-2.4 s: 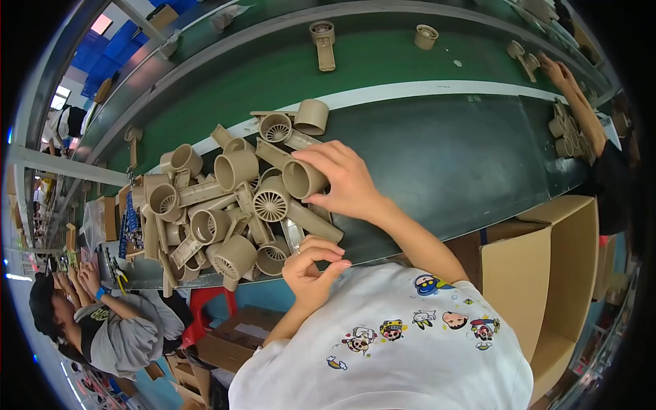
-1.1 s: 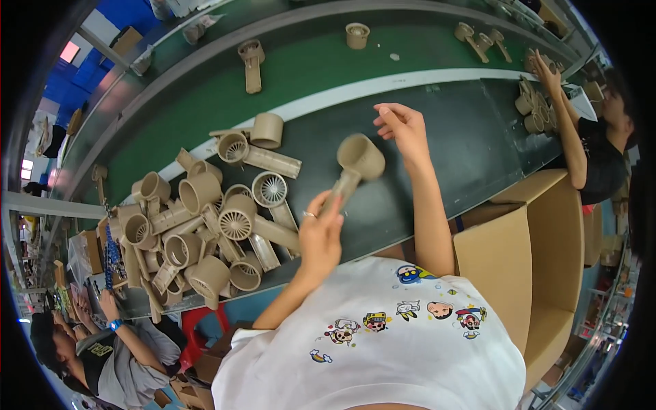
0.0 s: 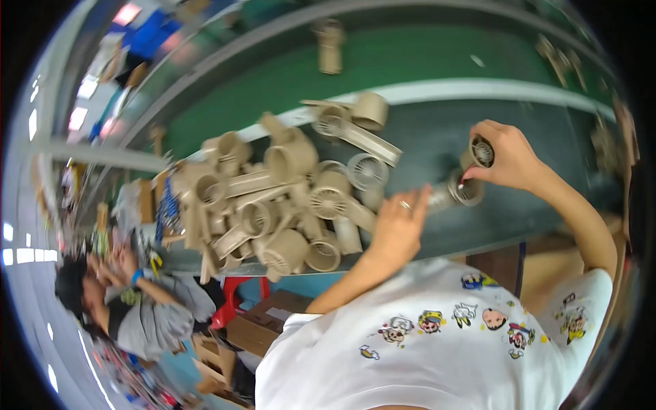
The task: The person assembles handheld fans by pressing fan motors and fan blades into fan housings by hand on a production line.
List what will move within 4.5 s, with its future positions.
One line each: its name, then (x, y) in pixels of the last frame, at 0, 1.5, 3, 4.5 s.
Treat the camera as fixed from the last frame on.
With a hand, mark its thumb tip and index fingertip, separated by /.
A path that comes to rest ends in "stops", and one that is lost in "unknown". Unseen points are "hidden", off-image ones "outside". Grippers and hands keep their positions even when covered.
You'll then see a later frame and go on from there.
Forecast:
beige fan housing: (454, 192) (455, 195) (455, 193) (460, 205)
round beige fan motor: (479, 154) (553, 224) (498, 193) (483, 204)
left hand: (410, 222)/(423, 188) (439, 244)/(439, 249) (433, 207)/(440, 185) (454, 204)/(451, 200)
right hand: (468, 176)/(476, 141) (453, 264)/(476, 225) (479, 198)/(485, 187) (480, 211)/(485, 200)

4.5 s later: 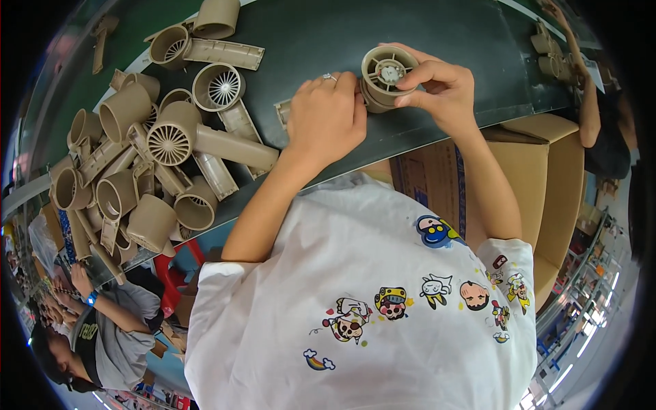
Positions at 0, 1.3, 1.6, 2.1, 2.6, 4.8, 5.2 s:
beige fan housing: (361, 96) (359, 97) (351, 63) outside outside hidden hidden
round beige fan motor: (388, 75) (379, 92) (370, 44) outside outside hidden hidden
beige fan housing: (213, 17) (213, 17) (213, 17) (213, 17) (213, 17) (332, 75) (339, 79)
left hand: (356, 99)/(350, 95) (338, 104)/(329, 105) (330, 87)/(321, 87) (333, 71)/(304, 34) (314, 133)/(296, 96) (310, 66)/(376, 75) (343, 102)/(319, 72)
right hand: (394, 101)/(399, 85) (404, 100)/(400, 93) (390, 65)/(383, 54) (319, 29)/(308, 21) outside outside outside

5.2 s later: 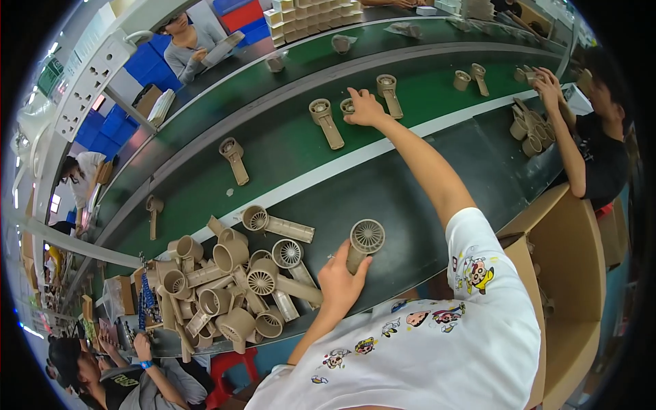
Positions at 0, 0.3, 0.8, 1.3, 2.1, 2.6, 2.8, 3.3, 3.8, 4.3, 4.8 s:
beige fan housing: (363, 244) (375, 249) (381, 261) (374, 263) (374, 263) (374, 263) (374, 263) (378, 262) (383, 265) (383, 268) (381, 275)
round beige fan motor: (348, 108) (345, 110) (385, 189) (408, 297) (412, 285) (417, 282) (416, 280) (402, 253) (388, 264) (390, 268) (384, 268)
left hand: (367, 259)/(350, 241) (372, 265)/(361, 241) (379, 281)/(367, 254) (386, 295)/(386, 285) (369, 297)/(379, 309) (374, 295)/(384, 311) (380, 298)/(379, 313) (374, 280)/(367, 259) (385, 281)/(382, 264) (379, 276)/(376, 274) (383, 275)/(379, 273)
right hand: (346, 119)/(348, 90) (339, 126)/(339, 102) (364, 171)/(371, 131) (404, 306)/(385, 276) (409, 300)/(404, 285) (408, 299)/(410, 288) (408, 293)/(410, 284) (417, 267)/(414, 254) (409, 275)/(405, 268) (414, 279)/(404, 272) (402, 278)/(405, 268)

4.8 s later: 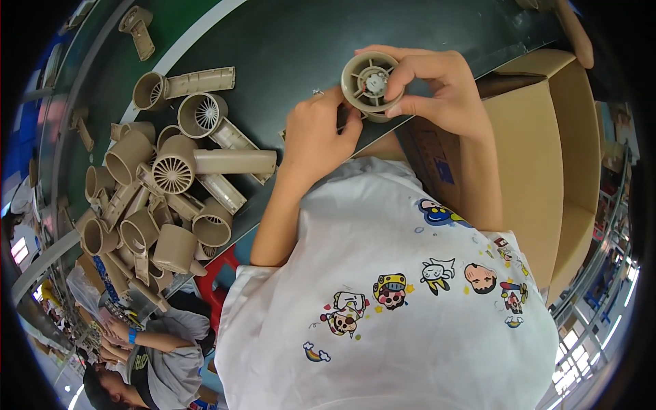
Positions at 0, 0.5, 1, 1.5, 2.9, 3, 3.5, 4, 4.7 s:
beige fan housing: (351, 111) (350, 108) (353, 109) (351, 104) outside stops
round beige fan motor: (371, 82) (380, 86) (380, 100) (371, 90) outside stops
beige fan housing: (199, 163) (199, 163) (199, 163) (199, 163) (199, 163) (199, 163) (202, 173) (319, 114) (320, 87)
round beige fan motor: outside outside outside outside outside outside outside (375, 32) (387, 83)
left hand: (353, 111)/(346, 109) (349, 107)/(340, 106) (338, 116)/(331, 117) (327, 126)/(319, 126) (285, 137)/(242, 127) (285, 134)/(248, 132) (250, 203)/(236, 211) (316, 153)/(315, 129) (332, 107)/(327, 80)
right hand: (389, 110)/(392, 94) (389, 112)/(392, 95) (397, 126)/(399, 111) (387, 113)/(393, 105) outside outside outside (366, 45)/(359, 17) (379, 102)/(365, 47)

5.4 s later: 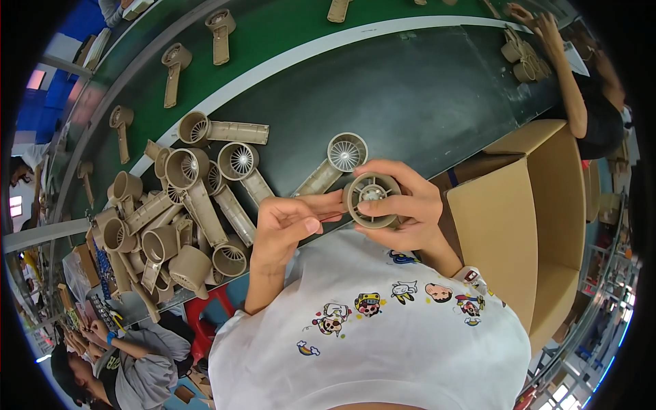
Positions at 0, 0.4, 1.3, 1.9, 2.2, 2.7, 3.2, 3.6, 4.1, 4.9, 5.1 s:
beige fan housing: (333, 167) (333, 167) (337, 174) (337, 179) (334, 189) (337, 194) (336, 202) (327, 176) (260, 99) (135, 81) (135, 81)
round beige fan motor: (372, 200) (385, 199) (363, 164) (350, 176) (342, 180) (350, 188) (350, 199) (343, 162) (257, 77) (134, 67) (134, 67)
left hand: (318, 224)/(325, 227) (328, 219)/(333, 225) (335, 188)/(330, 166) (341, 184)/(339, 182) (340, 183)/(336, 183) (344, 181)/(338, 180) (328, 189)/(322, 188) (316, 186)/(311, 184) (303, 157)/(280, 136) (314, 187)/(297, 175) (323, 196)/(326, 191)
right hand: (358, 224)/(362, 205) (368, 226)/(377, 209) (375, 176)/(373, 164) (376, 186)/(364, 174) (364, 188)/(361, 168) (379, 189)/(375, 171) (384, 190)/(376, 181) (373, 164)/(373, 142) (291, 120)/(285, 113) (201, 78)/(204, 69) (246, 128)/(245, 117)

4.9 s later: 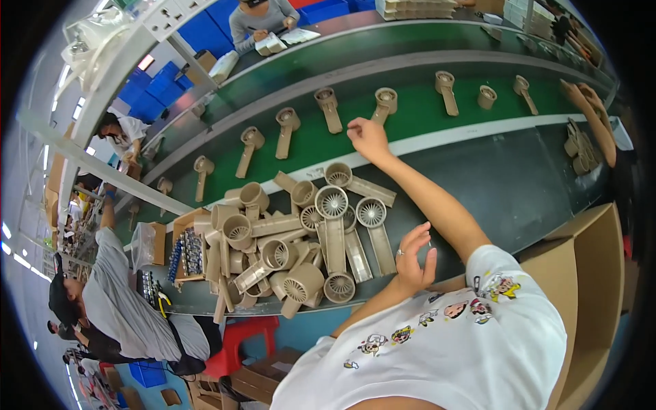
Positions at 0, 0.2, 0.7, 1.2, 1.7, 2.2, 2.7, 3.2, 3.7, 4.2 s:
beige fan housing: (354, 183) (357, 178) (433, 172) (436, 193) (442, 227) (450, 224) stops
round beige fan motor: (487, 97) (487, 97) (487, 97) (487, 97) (477, 95) (511, 147) (578, 276) (578, 266) (593, 208) (562, 205)
left hand: (429, 245)/(422, 232) (436, 252)/(439, 249) (429, 220)/(419, 198) (439, 217)/(426, 201) (430, 250)/(427, 223) (436, 229)/(418, 196) (451, 247)/(448, 242) (436, 250)/(432, 261) (446, 268)/(447, 281) (445, 271)/(450, 285)
right hand: (347, 133)/(350, 127) (378, 188)/(377, 178) (441, 198)/(433, 212) (456, 197)/(447, 199) (456, 95)/(484, 97) (458, 150)/(475, 135) (471, 271)/(477, 236) (465, 268)/(476, 241) (476, 279)/(486, 247) (475, 283)/(481, 258)

